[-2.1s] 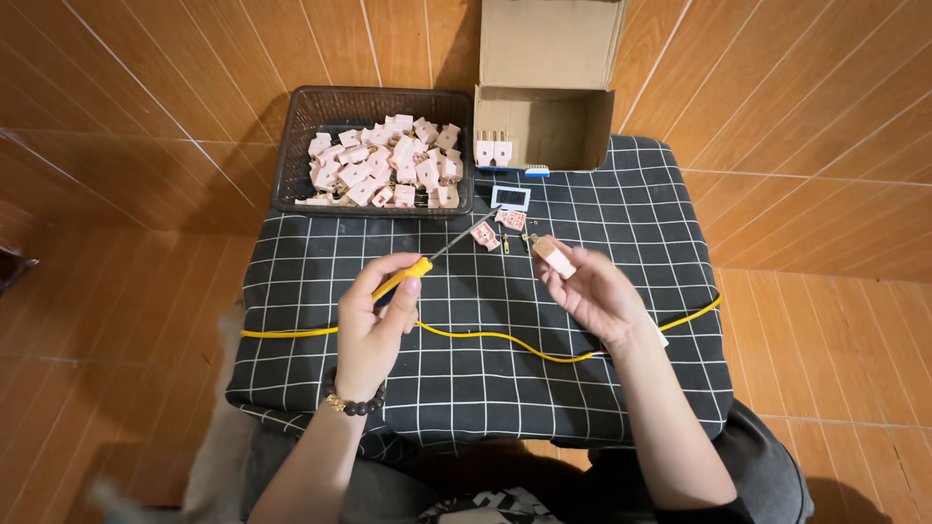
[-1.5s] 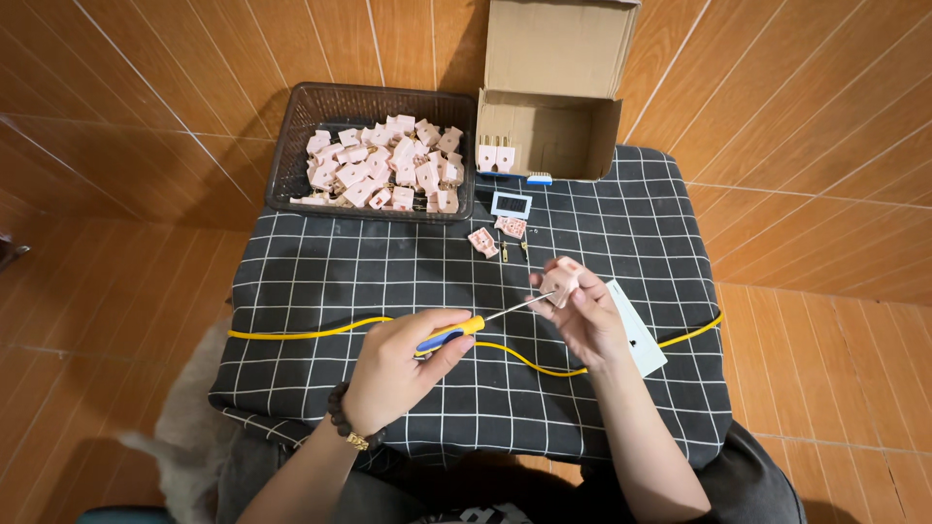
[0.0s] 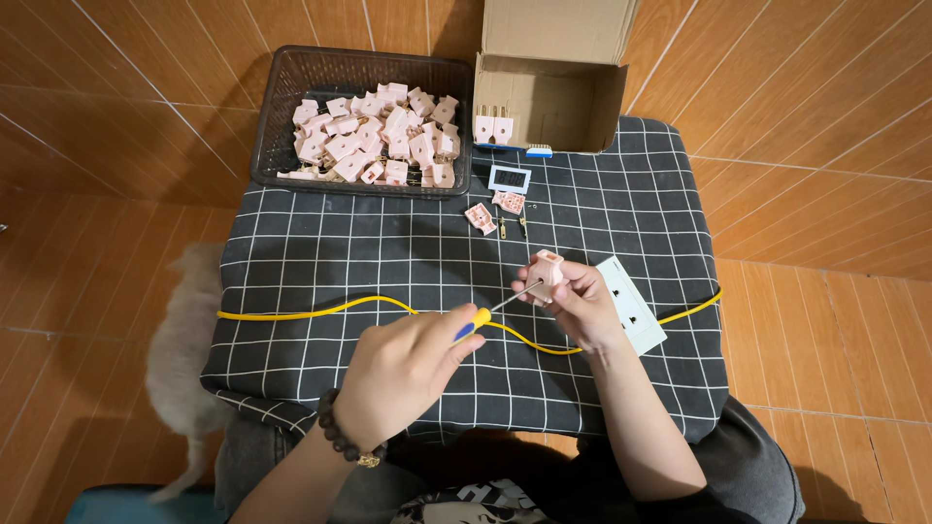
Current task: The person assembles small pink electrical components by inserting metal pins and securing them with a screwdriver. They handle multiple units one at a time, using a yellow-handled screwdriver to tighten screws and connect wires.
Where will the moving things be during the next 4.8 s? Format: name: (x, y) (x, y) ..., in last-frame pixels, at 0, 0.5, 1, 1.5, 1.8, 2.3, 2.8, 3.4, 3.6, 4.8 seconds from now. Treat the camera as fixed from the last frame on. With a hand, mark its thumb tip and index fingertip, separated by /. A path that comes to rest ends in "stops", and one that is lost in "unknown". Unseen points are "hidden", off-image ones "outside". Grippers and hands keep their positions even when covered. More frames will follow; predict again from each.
yellow-handled screwdriver: (478, 319) (473, 288) (463, 285) (465, 293) (470, 282) (463, 255) (463, 256) (453, 269) (462, 261) (469, 308)
pink plug housing base: (548, 275) (550, 262) (543, 262) (550, 265) (551, 259) (545, 238) (548, 238) (540, 247) (545, 246) (554, 263)
pink plug cover with centre hole: (542, 278) (543, 263) (535, 265) (542, 266) (545, 260) (539, 240) (540, 240) (532, 250) (538, 247) (552, 266)
left hand: (480, 340)/(476, 313) (463, 299)/(466, 281) (448, 279)/(450, 282) (447, 280)/(442, 297) (462, 290)/(462, 280) (455, 267)/(459, 248) (454, 277)/(461, 260) (438, 262)/(440, 261) (455, 275)/(460, 246) (467, 335)/(453, 303)
right hand: (559, 290)/(533, 262) (557, 273)/(547, 241) (538, 278)/(537, 246) (550, 276)/(544, 245) (554, 270)/(544, 240) (550, 247)/(536, 219) (555, 250)/(535, 221) (537, 262)/(534, 232) (546, 255)/(536, 229) (571, 265)/(527, 254)

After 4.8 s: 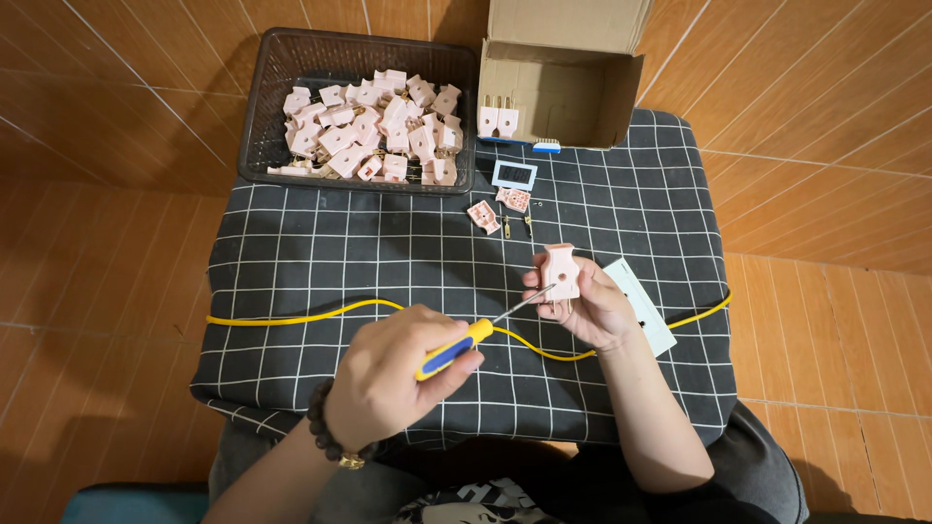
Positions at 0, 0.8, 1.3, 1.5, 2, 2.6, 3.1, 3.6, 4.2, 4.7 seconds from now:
yellow-handled screwdriver: (478, 332) (497, 350) (475, 311) (477, 312) (473, 295) (468, 288) (481, 289) (471, 282) (468, 282) (459, 268)
pink plug housing base: (562, 272) (557, 278) (564, 272) (550, 268) (557, 263) (557, 261) (576, 253) (558, 258) stops
pink plug cover with centre hole: (561, 275) (555, 282) (559, 275) (543, 271) (550, 266) (549, 264) (568, 256) (551, 261) stops
left hand: (476, 362)/(461, 326) (487, 373)/(496, 367) (469, 331)/(468, 314) (475, 332)/(472, 307) (462, 308)/(468, 289) (453, 294)/(464, 258) (472, 314)/(465, 244) (458, 296)/(457, 250) (460, 296)/(461, 279) (450, 276)/(444, 256)
right hand: (581, 275)/(534, 260) (576, 288)/(534, 266) (574, 291)/(547, 255) (555, 285)/(540, 258) (559, 276)/(550, 243) (554, 278)/(552, 242) (571, 272)/(567, 234) (553, 274)/(553, 238) (557, 269)/(556, 234) (548, 273)/(552, 235)

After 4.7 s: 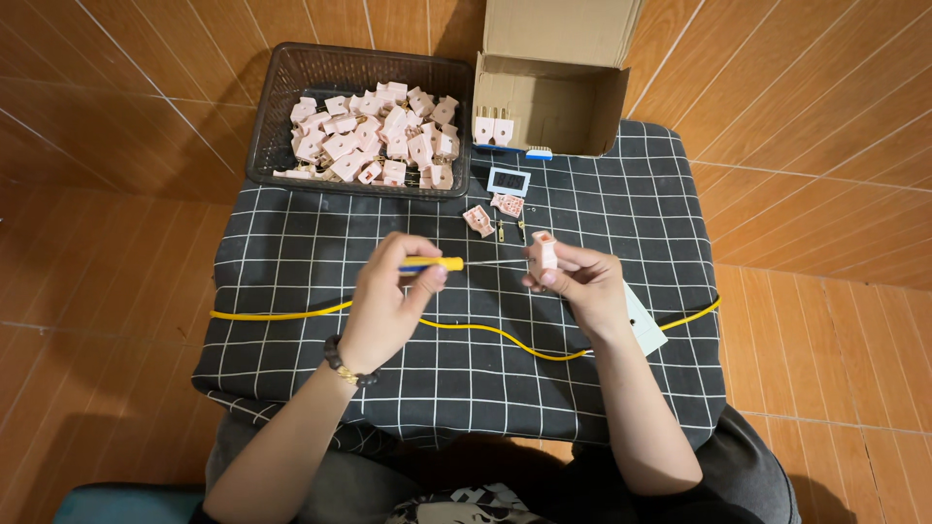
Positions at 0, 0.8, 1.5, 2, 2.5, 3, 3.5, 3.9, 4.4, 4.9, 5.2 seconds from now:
yellow-handled screwdriver: (451, 263) (464, 267) (438, 274) (450, 278) (453, 319) stops
pink plug housing base: (545, 256) (549, 256) (533, 256) (534, 259) (558, 236) (561, 233) (560, 232) (559, 232) (557, 235) (553, 244) (551, 258)
pink plug cover with centre hole: (537, 259) (541, 259) (527, 256) (530, 259) (554, 236) (557, 233) (557, 232) (555, 233) (556, 236) (553, 244) (553, 259)
left hand: (443, 272)/(438, 253) (441, 269)/(448, 259) (423, 247)/(427, 268) (439, 279)/(439, 268) (470, 352)/(455, 348) (490, 320)/(484, 323) (543, 313)/(539, 323) (542, 350)/(532, 344) (537, 337)/(531, 349) (512, 291)/(509, 294) (508, 260)/(511, 245)
right hand: (539, 273)/(543, 237) (539, 277)/(545, 239) (526, 272)/(531, 243) (524, 283)/(535, 252) (544, 250)/(558, 228) (549, 247)/(563, 224) (546, 246)/(561, 224) (546, 245)/(560, 224) (548, 246)/(558, 224) (564, 241)/(542, 239) (568, 256)/(538, 249)

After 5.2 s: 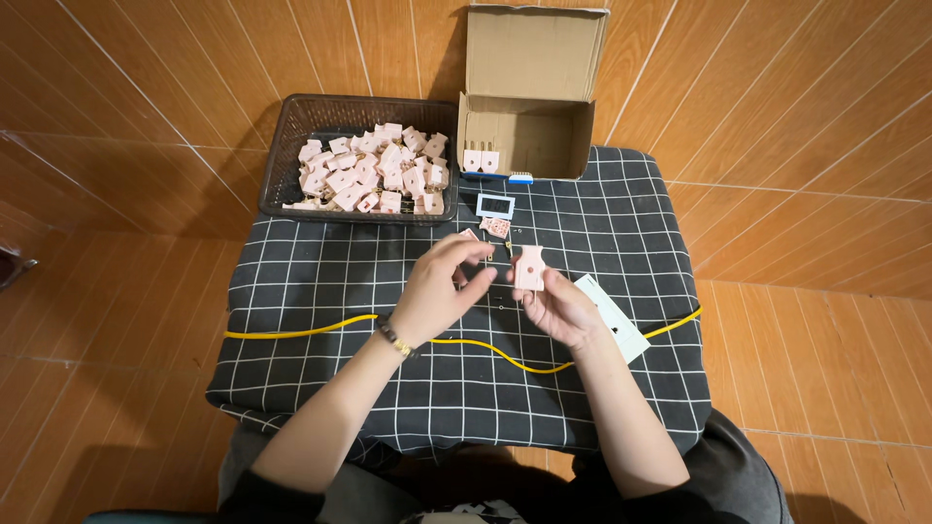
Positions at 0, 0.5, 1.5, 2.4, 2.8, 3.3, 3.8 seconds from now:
yellow-handled screwdriver: (418, 307) (418, 307) hidden hidden hidden (421, 283) (450, 287)
pink plug housing base: (530, 269) (530, 296) (533, 270) (488, 301) (495, 292) (524, 268) (528, 269)
pink plug cover with centre hole: (530, 269) (528, 292) (478, 375) stops
brass plug pin: hidden hidden (522, 280) (474, 297) (481, 281) (513, 254) (519, 255)
left hand: (487, 271)/(489, 257) (519, 307)/(539, 260) (467, 369)/(479, 340) (472, 309)/(478, 280) (456, 303)/(463, 258) (421, 300)/(411, 295) (448, 301)/(450, 281)
right hand: (545, 266)/(518, 262) (543, 297)/(510, 284) (549, 279)/(518, 256) (513, 289)/(485, 272) (496, 302)/(487, 286) (522, 271)/(516, 259) (524, 270)/(524, 258)

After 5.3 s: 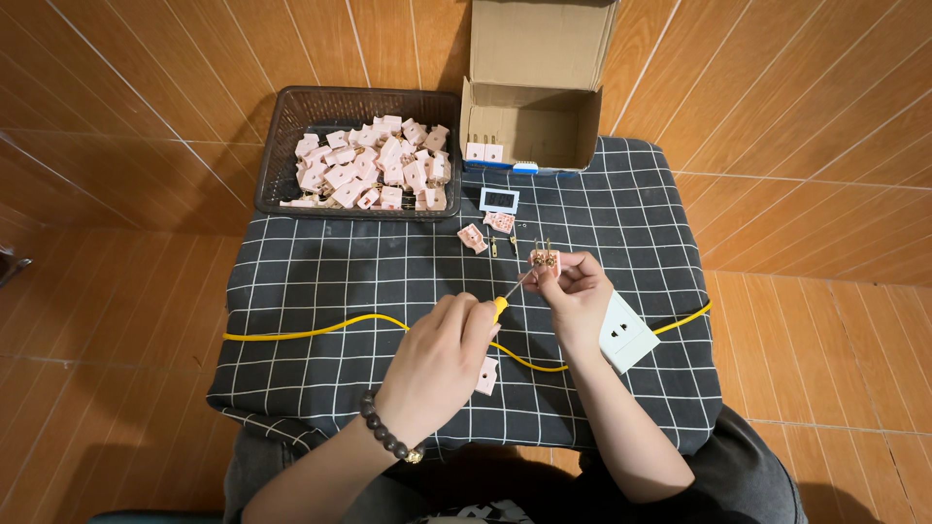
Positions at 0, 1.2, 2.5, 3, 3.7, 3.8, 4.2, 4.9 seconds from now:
yellow-handled screwdriver: (498, 306) (500, 288) (481, 287) (439, 276) (476, 314) (481, 322) (475, 315) (460, 296)
pink plug housing base: (545, 265) (548, 265) (538, 268) (532, 270) (515, 293) (517, 292) (515, 294) (509, 293)
brass plug pin: (537, 252) (543, 252) (528, 265) (485, 330) (485, 330) (486, 327) (490, 316) (496, 297)
left hand: (490, 321)/(489, 322) (485, 309)/(501, 293) (485, 299)/(473, 287) (441, 260)/(425, 260) (483, 327)/(480, 317) (486, 334)/(485, 321) (493, 329)/(487, 322) (492, 295)/(491, 296)
right hand: (542, 265)/(547, 263) (540, 265)/(550, 262) (531, 268)/(540, 264) (527, 270)/(531, 264) (509, 291)/(512, 284) (509, 291)/(519, 286) (513, 287)/(526, 278) (492, 313)/(483, 302)

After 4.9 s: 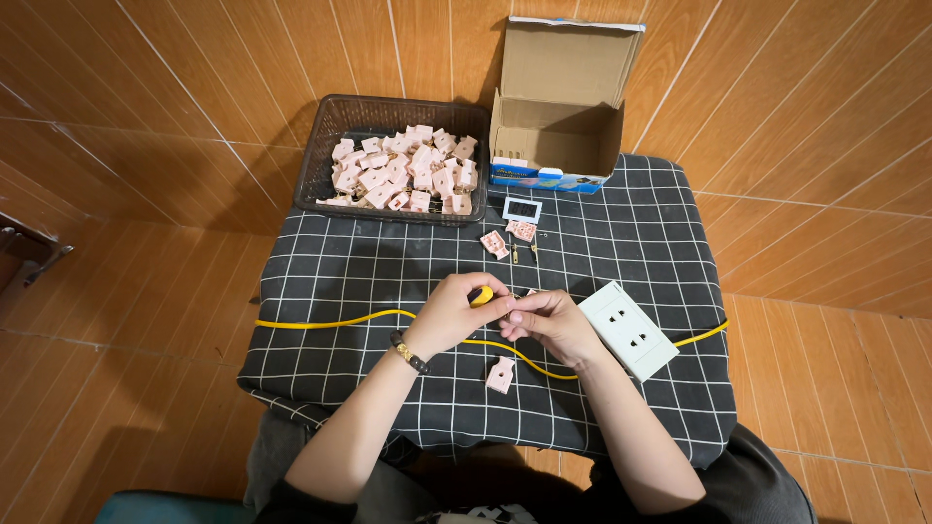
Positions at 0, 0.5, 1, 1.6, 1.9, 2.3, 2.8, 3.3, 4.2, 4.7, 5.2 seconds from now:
yellow-handled screwdriver: (482, 295) (456, 303) (479, 299) (481, 308) (484, 308) (475, 299) (468, 299) (463, 282) stops
brass plug pin: (515, 300) (544, 276) (555, 276) (550, 280) (551, 278) (546, 282) (538, 290) (540, 280) (538, 273) stops
left hand: (513, 296)/(511, 298) (461, 268)/(468, 291) (478, 301)/(481, 294) (485, 316)/(485, 306) (483, 320)/(483, 306) (468, 308)/(470, 292) (465, 306)/(466, 290) (452, 261)/(435, 302) (457, 272)/(458, 271) (453, 286)/(463, 268) (455, 287)/(462, 283)
right hand: (510, 316)/(502, 305) (548, 289)/(534, 279) (558, 287)/(543, 275) (556, 292)/(545, 280) (556, 289)/(542, 276) (551, 292)/(536, 281) (542, 301)/(529, 291) (537, 296)/(530, 283) (538, 284)/(531, 272) (536, 283)/(531, 270) (535, 291)/(532, 274)

